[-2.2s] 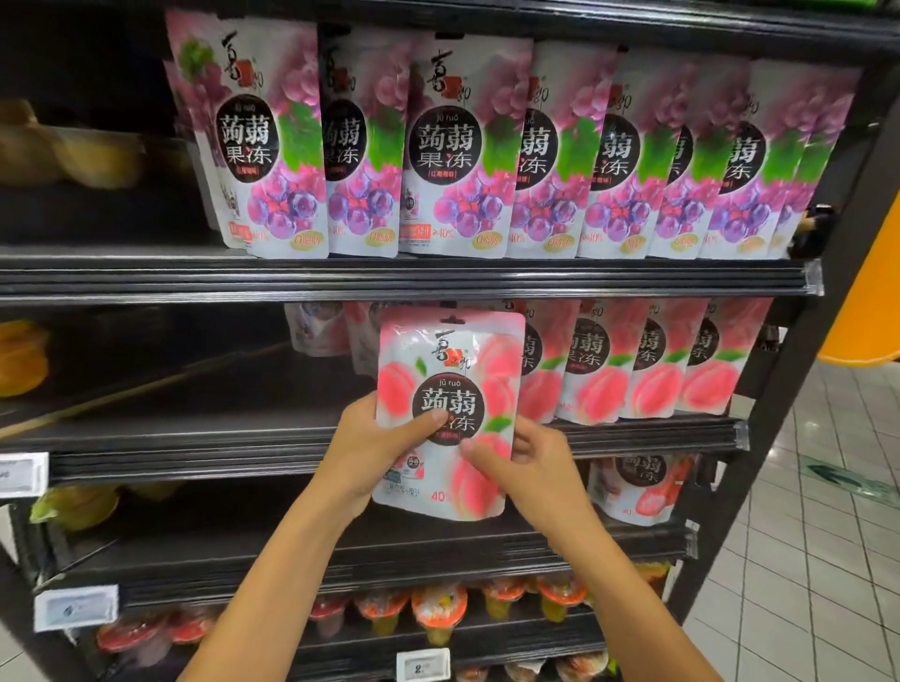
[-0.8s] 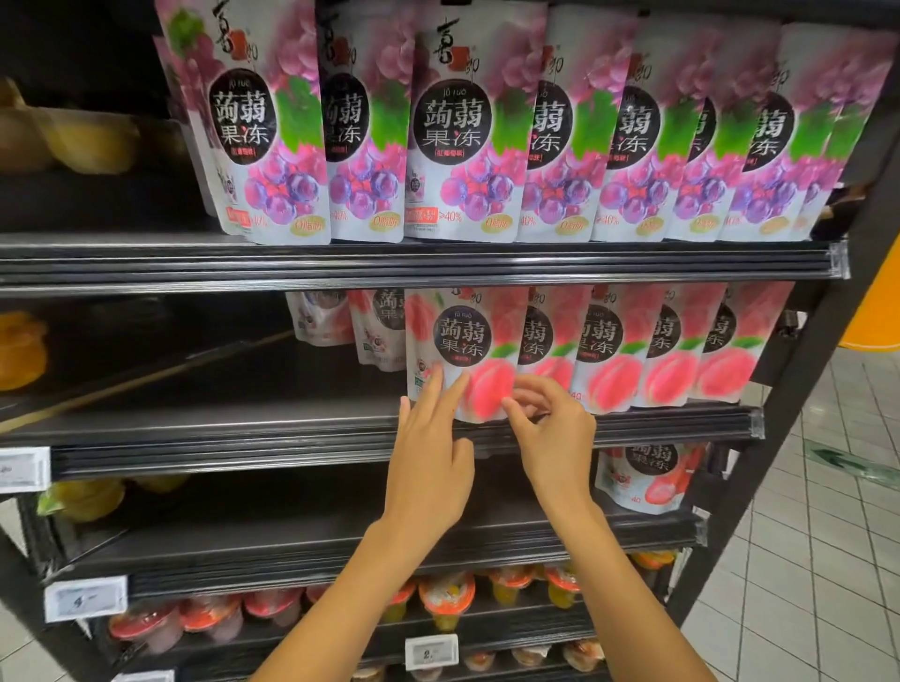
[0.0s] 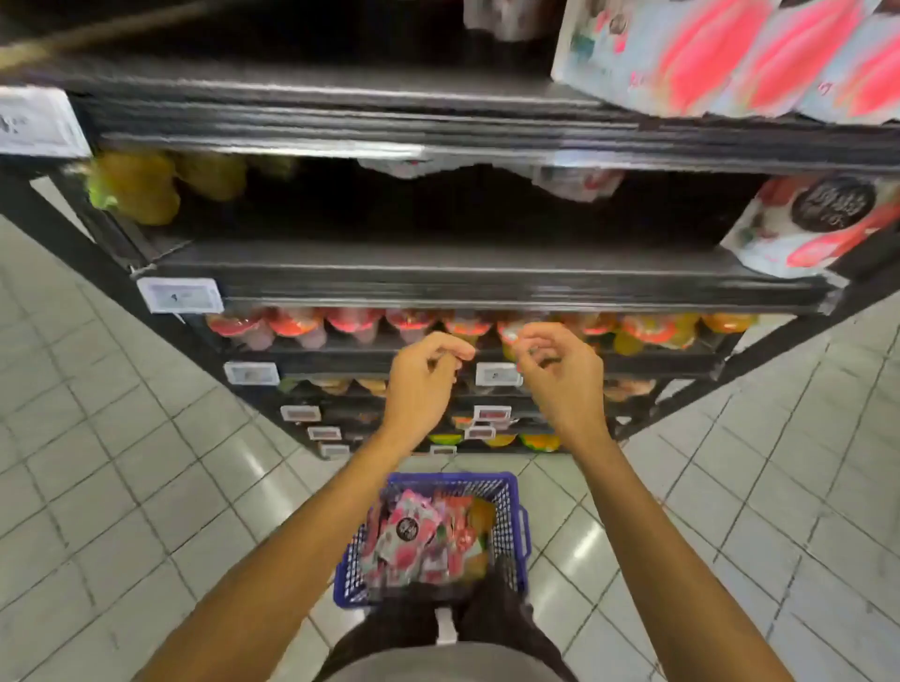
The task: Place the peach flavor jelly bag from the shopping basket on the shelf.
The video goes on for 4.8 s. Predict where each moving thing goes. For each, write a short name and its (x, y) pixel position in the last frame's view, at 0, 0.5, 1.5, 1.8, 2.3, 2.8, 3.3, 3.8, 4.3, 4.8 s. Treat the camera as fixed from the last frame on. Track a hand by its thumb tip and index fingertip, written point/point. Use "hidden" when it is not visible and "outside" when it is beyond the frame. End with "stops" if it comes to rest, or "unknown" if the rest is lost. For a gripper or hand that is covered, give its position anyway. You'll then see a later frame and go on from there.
pink peach jelly bag: hidden hidden (444, 551) (455, 537) (463, 517) (502, 421) (564, 203) (609, 55) outside outside
pink peach jelly bag: (408, 530) (408, 530) (412, 529) (412, 526) (411, 521) (391, 414) (315, 146) (340, 100) (345, 94) (334, 83)
left hand: (445, 360)/(471, 356) (384, 531)/(388, 532) (413, 544)/(392, 521) (413, 539)/(404, 529) (417, 530)/(406, 526) (395, 452)/(391, 431) (293, 218)/(308, 184) (327, 171)/(329, 146) (344, 151)/(339, 144) (342, 140)/(331, 128)
right hand: (521, 346)/(517, 340) (465, 521)/(457, 509) (451, 560)/(452, 564) (463, 545)/(463, 547) (462, 528)/(469, 528) (502, 453)/(496, 448) (518, 275)/(535, 277) (558, 136)/(603, 128) outside outside

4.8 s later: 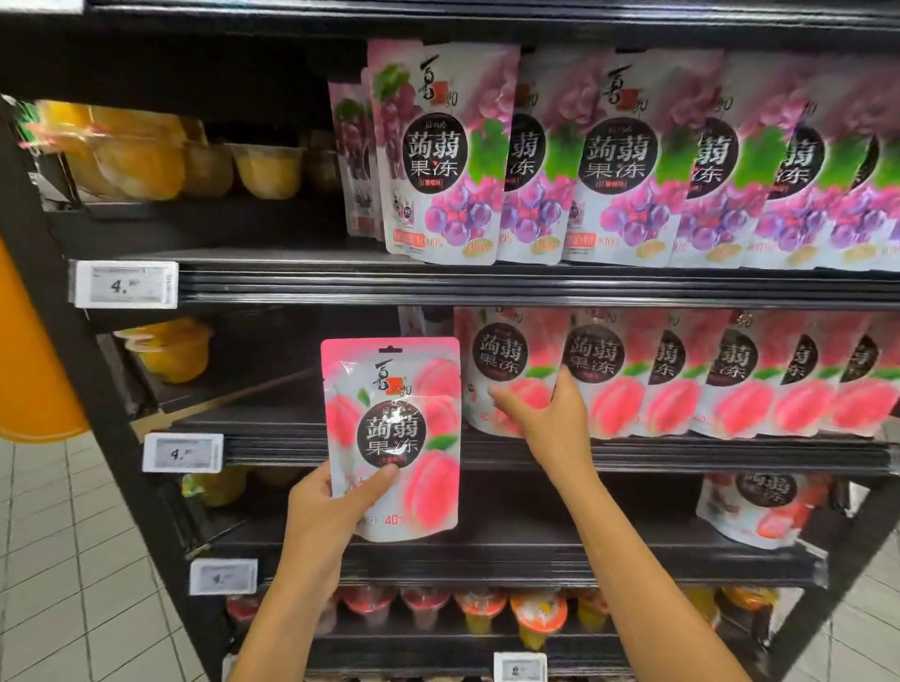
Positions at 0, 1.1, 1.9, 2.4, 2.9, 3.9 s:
pink peach jelly bag: (506, 370) (530, 365) (530, 365) (530, 365) (530, 365) hidden
pink peach jelly bag: (392, 437) (432, 384) (439, 367) (453, 368) (458, 365) hidden
left hand: (395, 474)/(385, 457) (416, 403)/(374, 370) (434, 433)/(423, 387) (452, 439)/(440, 390) (432, 467)/(438, 432) outside
right hand: (489, 387)/(527, 374) (465, 403)/(482, 376) (475, 409)/(480, 397) (497, 409)/(500, 396) (495, 440)/(499, 422) outside

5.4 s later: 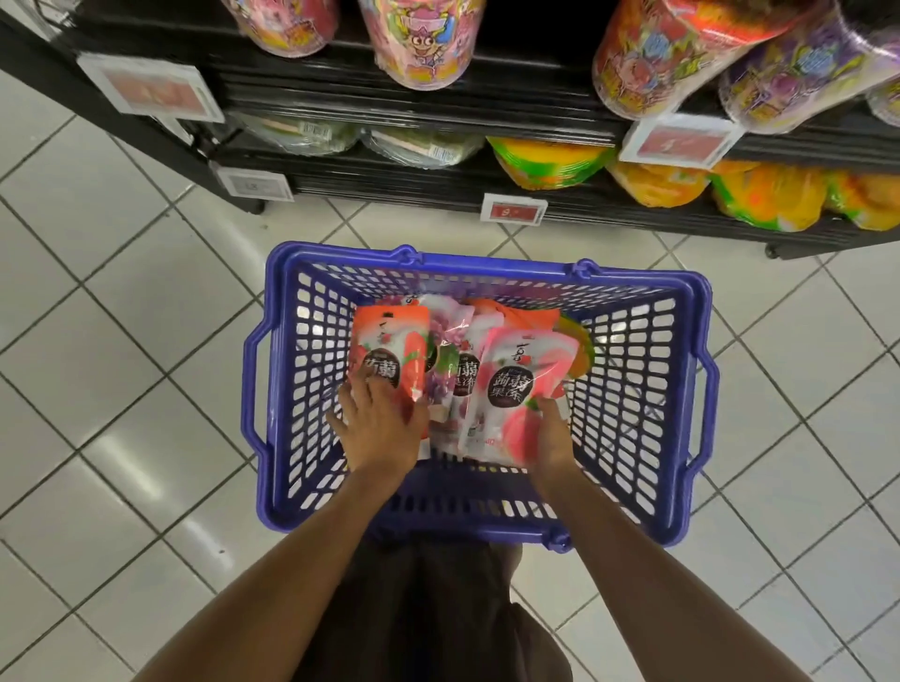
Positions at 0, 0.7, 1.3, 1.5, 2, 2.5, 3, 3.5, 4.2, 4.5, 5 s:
purple grape jelly bag: (464, 377) (476, 377) (553, 366) (557, 360) (545, 360) (531, 365) (526, 380) (528, 379) (567, 414) hidden hidden
purple grape jelly bag: (442, 352) (442, 352) (442, 352) (442, 352) (472, 363) (410, 355) (388, 387) (440, 389) (415, 391) hidden hidden
pink peach jelly bag: (515, 395) (381, 388) (445, 416) (459, 436) (459, 436) (459, 436) (459, 436) hidden hidden hidden hidden
left hand: (420, 400)/(382, 389) (386, 387)/(375, 394) (443, 388)/(443, 396) (451, 386)/(467, 361) (445, 344)/(449, 320) (391, 345)/(388, 367) (386, 383)/(391, 390) (443, 366)/(463, 327) (400, 414)/(393, 389) (176, 576)/(194, 502) unknown
right hand: (529, 397)/(514, 406) (482, 412)/(488, 407) (583, 403)/(573, 400) (586, 403)/(579, 396) (573, 400)/(564, 394) (551, 377)/(543, 396) (529, 394)/(523, 395) (517, 403)/(523, 400) (558, 456)/(557, 457) unknown

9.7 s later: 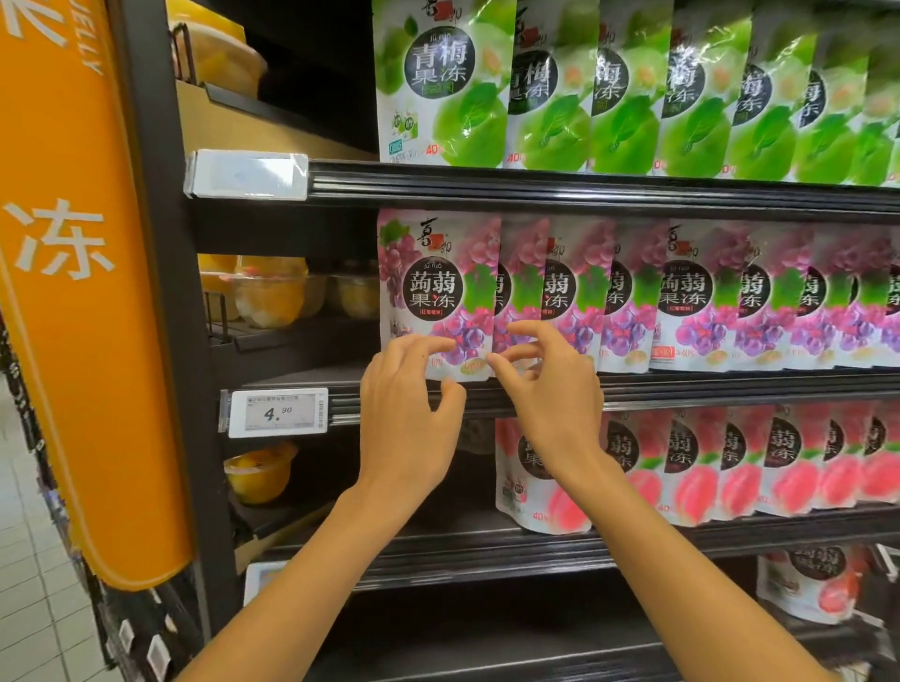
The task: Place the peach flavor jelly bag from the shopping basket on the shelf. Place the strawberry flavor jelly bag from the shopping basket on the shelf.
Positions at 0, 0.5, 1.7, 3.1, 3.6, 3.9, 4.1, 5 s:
pink peach jelly bag: hidden outside outside outside (466, 630) (407, 563) (387, 554) (400, 543)
pink peach jelly bag: hidden hidden hidden outside (618, 602) (559, 547) (532, 538) (503, 476)
left hand: (453, 375)/(459, 342) (475, 671)/(497, 673) outside outside outside/(470, 643) (422, 615)/(403, 570) (397, 606)/(385, 567) (414, 592)/(400, 548)
right hand: (488, 347)/(506, 326) (545, 658)/(547, 643) outside outside (625, 657)/(602, 625) (562, 588)/(558, 565) (530, 573)/(534, 560) (477, 488)/(501, 482)

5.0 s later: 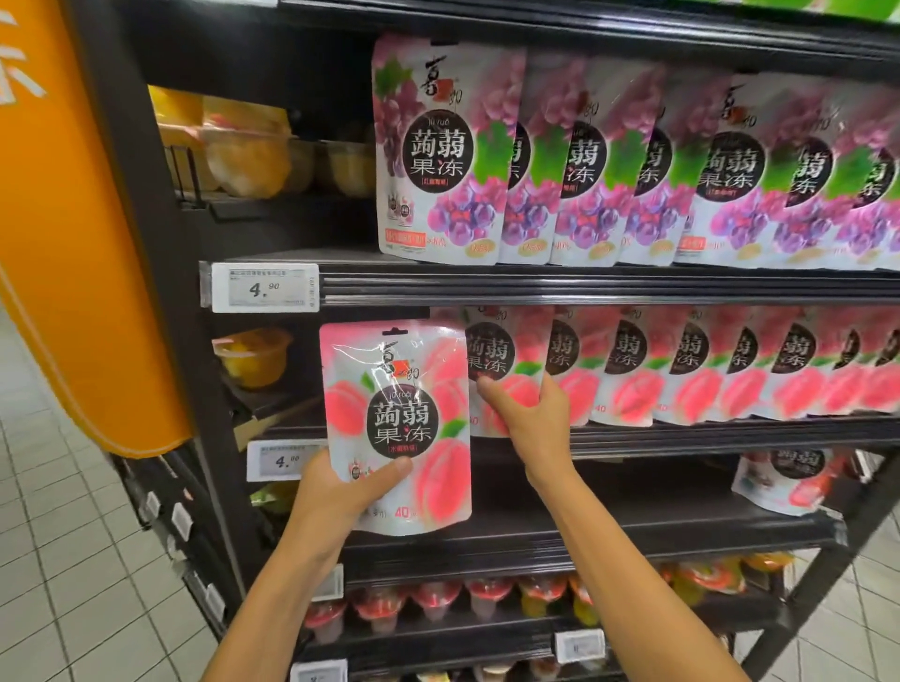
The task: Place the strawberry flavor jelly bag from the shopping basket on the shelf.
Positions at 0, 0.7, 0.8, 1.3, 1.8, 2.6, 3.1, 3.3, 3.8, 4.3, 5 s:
pink peach jelly bag: (397, 426) (400, 430) (401, 432) (416, 425) (440, 391) (433, 366) (432, 365) (432, 365) hidden hidden hidden
left hand: (410, 469)/(397, 433) (416, 473)/(399, 434) (416, 474)/(399, 435) (431, 464)/(412, 430) (410, 415)/(366, 380) (433, 441)/(431, 393) (428, 448)/(444, 420) (445, 502)/(469, 492) outside outside outside
right hand: (476, 380)/(501, 377) (496, 396)/(506, 386) (497, 394)/(506, 382) (534, 384)/(551, 367) (455, 402)/(459, 401) (470, 401)/(473, 383) (473, 412)/(481, 398) (487, 461)/(486, 461) outside outside outside

